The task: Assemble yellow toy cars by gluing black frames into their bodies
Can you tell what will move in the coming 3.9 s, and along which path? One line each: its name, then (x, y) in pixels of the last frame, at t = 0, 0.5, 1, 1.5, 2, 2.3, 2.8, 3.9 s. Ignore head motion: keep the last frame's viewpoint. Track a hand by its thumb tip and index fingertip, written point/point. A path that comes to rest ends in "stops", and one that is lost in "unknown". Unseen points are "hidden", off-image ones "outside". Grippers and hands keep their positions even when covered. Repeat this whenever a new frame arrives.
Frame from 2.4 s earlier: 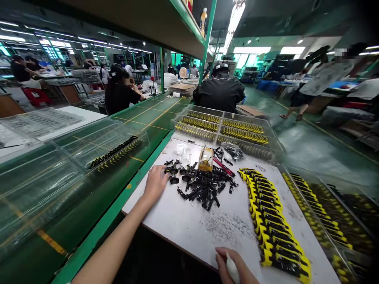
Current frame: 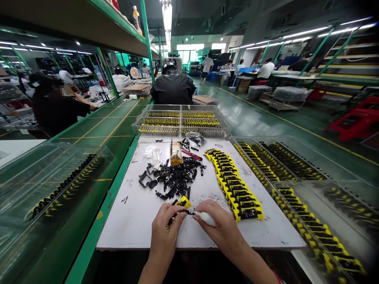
yellow toy car body: (181, 206) (162, 216) (167, 221) (164, 216) (170, 216) (166, 214) (165, 213) (174, 208)
white glue bottle: (206, 218) (200, 144) (205, 167) (210, 183) (209, 197) (212, 194) (207, 138) (198, 215)
black plastic frame piece: (188, 212) (191, 142) hidden hidden hidden hidden hidden hidden
black plastic frame piece: hidden hidden (200, 166) (196, 188) (192, 203) (194, 199) (201, 146) hidden
left hand: (183, 211)/(186, 209) (168, 217)/(158, 204) (169, 221)/(163, 212) (167, 217)/(167, 209) (173, 219)/(175, 213) (168, 216)/(169, 211) (166, 216)/(168, 212) (181, 217)/(182, 210)
right hand: (197, 216)/(195, 214) (196, 146)/(196, 147) (201, 171)/(201, 169) (199, 186)/(200, 188) (195, 204)/(197, 200) (199, 199)/(199, 198) (201, 144)/(200, 141) (185, 221)/(181, 212)

